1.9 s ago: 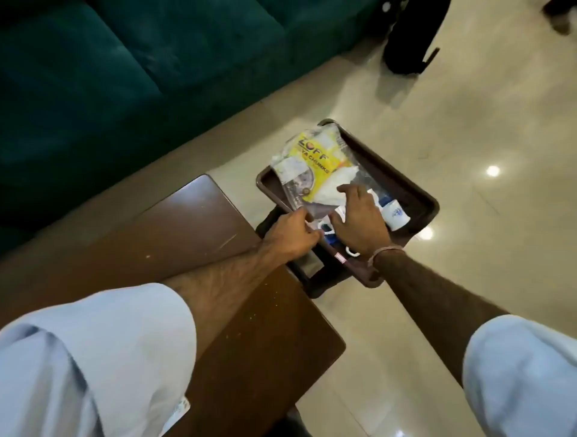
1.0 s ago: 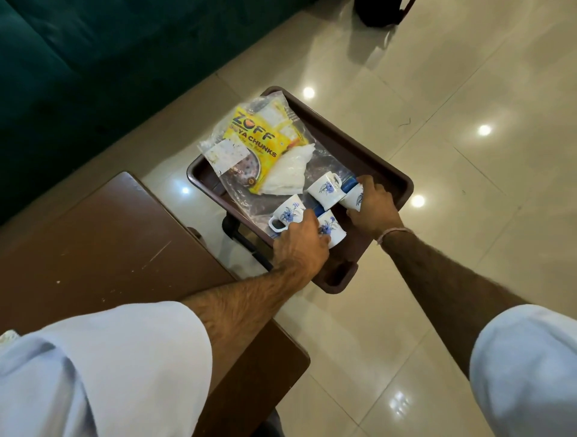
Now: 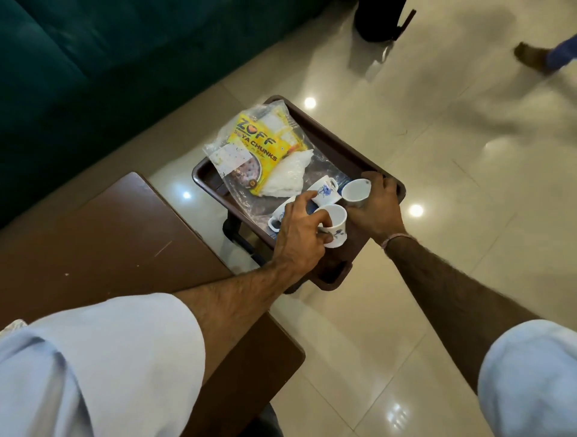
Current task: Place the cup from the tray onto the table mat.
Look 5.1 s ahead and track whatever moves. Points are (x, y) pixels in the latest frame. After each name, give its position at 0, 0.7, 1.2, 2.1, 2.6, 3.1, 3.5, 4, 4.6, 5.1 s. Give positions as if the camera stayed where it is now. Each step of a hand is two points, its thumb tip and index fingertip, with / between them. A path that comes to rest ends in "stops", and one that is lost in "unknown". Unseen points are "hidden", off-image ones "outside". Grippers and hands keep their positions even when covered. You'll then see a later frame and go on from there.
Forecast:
white cup with blue flowers: (333, 225) (137, 194) outside outside outside stops
white cup with blue flowers: (356, 193) (160, 151) outside outside outside outside outside stops
left hand: (327, 238)/(325, 227) (149, 214)/(128, 203) outside outside outside outside outside unknown
right hand: (341, 204)/(363, 177) (161, 175)/(167, 125) outside outside outside outside outside unknown

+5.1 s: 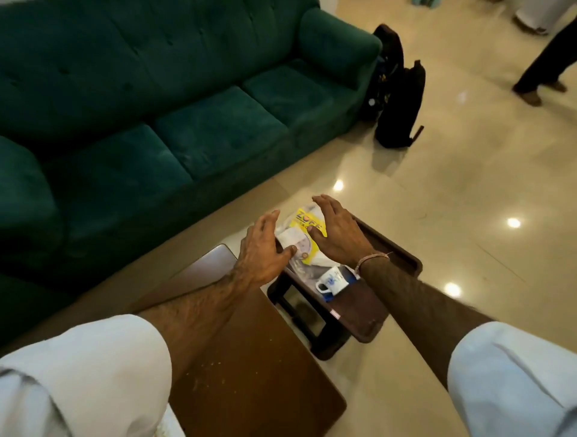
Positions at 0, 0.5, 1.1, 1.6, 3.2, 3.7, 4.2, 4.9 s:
white cup with blue flowers: (333, 281) (333, 281) (334, 281) (335, 269) (77, 401) outside outside outside
white cup with blue flowers: hidden (360, 261) (357, 262) (352, 254) (82, 404) outside outside outside
left hand: (295, 246)/(276, 210) (342, 277)/(329, 253) (343, 285)/(331, 272) (345, 282)/(334, 274) outside/(63, 395) outside outside outside
right hand: (311, 228)/(317, 199) (353, 261)/(360, 238) (353, 274)/(362, 250) (345, 267)/(356, 237) (80, 431)/(86, 375) outside outside outside

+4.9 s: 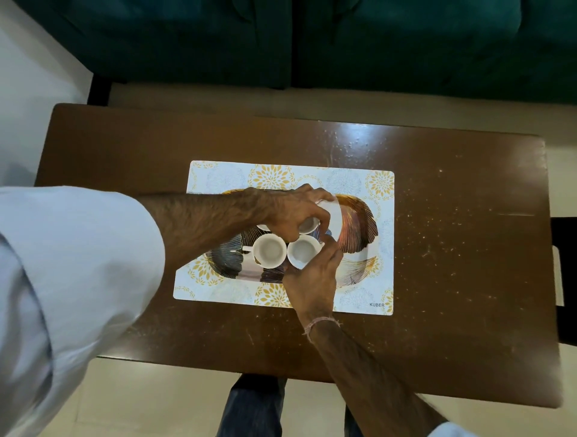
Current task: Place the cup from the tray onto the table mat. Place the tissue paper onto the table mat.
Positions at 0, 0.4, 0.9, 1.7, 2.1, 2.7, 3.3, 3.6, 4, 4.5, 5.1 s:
left hand: (297, 235)/(323, 227) (321, 221)/(337, 195) (432, 126)/(441, 81) outside outside outside outside outside outside outside outside
right hand: (282, 267)/(322, 235) (303, 257)/(345, 223) (437, 149)/(464, 118) outside outside outside outside outside unknown

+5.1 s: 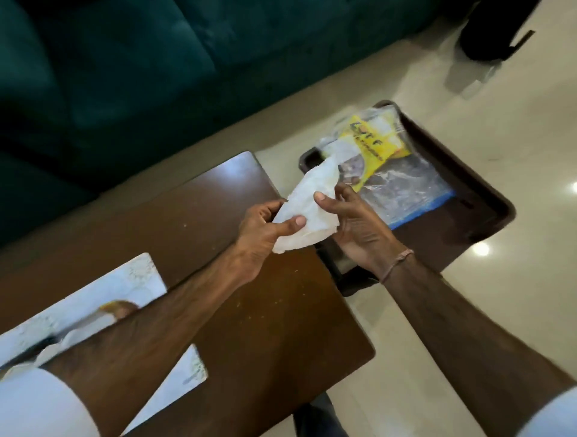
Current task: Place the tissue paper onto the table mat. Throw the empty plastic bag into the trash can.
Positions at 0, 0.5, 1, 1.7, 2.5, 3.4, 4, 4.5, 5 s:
white tissue paper: (307, 209) (162, 314) (139, 365) (160, 354) (160, 354) hidden hidden hidden hidden
clear zip bag with blue seal: (383, 169) (383, 169) (383, 169) (383, 169) (383, 169) (361, 167) (372, 159) (372, 190) (350, 185)
yellow Zoff snack packets: (368, 149) (368, 149) (368, 149) (368, 149) (368, 149) (368, 149) hidden hidden (406, 182)
left hand: (305, 219)/(301, 211) (142, 329)/(146, 324) (105, 393)/(110, 404) (99, 367)/(105, 383) (292, 161)/(270, 147) (406, 209)/(405, 206) (429, 176)/(433, 169) (349, 121)/(338, 122) (326, 140)/(326, 141)
right hand: (313, 197)/(311, 183) (149, 300)/(156, 293) (126, 349)/(139, 324) (113, 313)/(135, 290) (314, 139)/(324, 128) (442, 216)/(431, 213) unknown

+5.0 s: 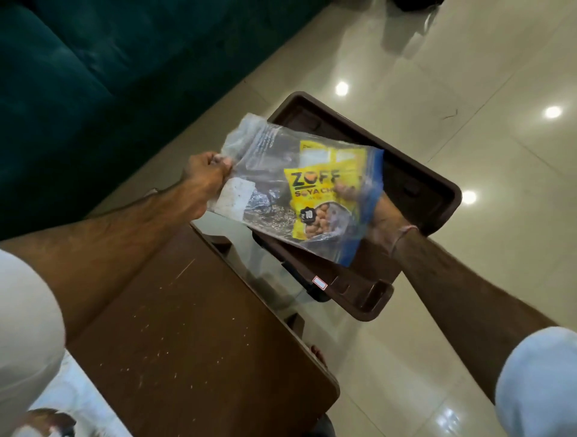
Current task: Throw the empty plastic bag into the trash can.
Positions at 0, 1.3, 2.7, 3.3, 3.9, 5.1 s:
clear zip bag with blue seal: (295, 189) outside hidden hidden outside outside
yellow Zoff snack packets: (325, 194) (354, 235) stops

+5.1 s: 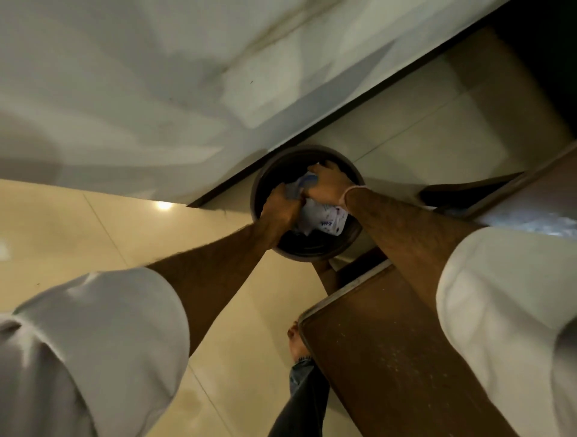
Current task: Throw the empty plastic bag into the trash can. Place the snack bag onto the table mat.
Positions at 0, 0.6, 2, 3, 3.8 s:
clear zip bag with blue seal: (305, 194) (356, 221) hidden hidden hidden
left hand: (303, 192)/(293, 187) outside unknown
right hand: (302, 192)/(308, 169) outside unknown

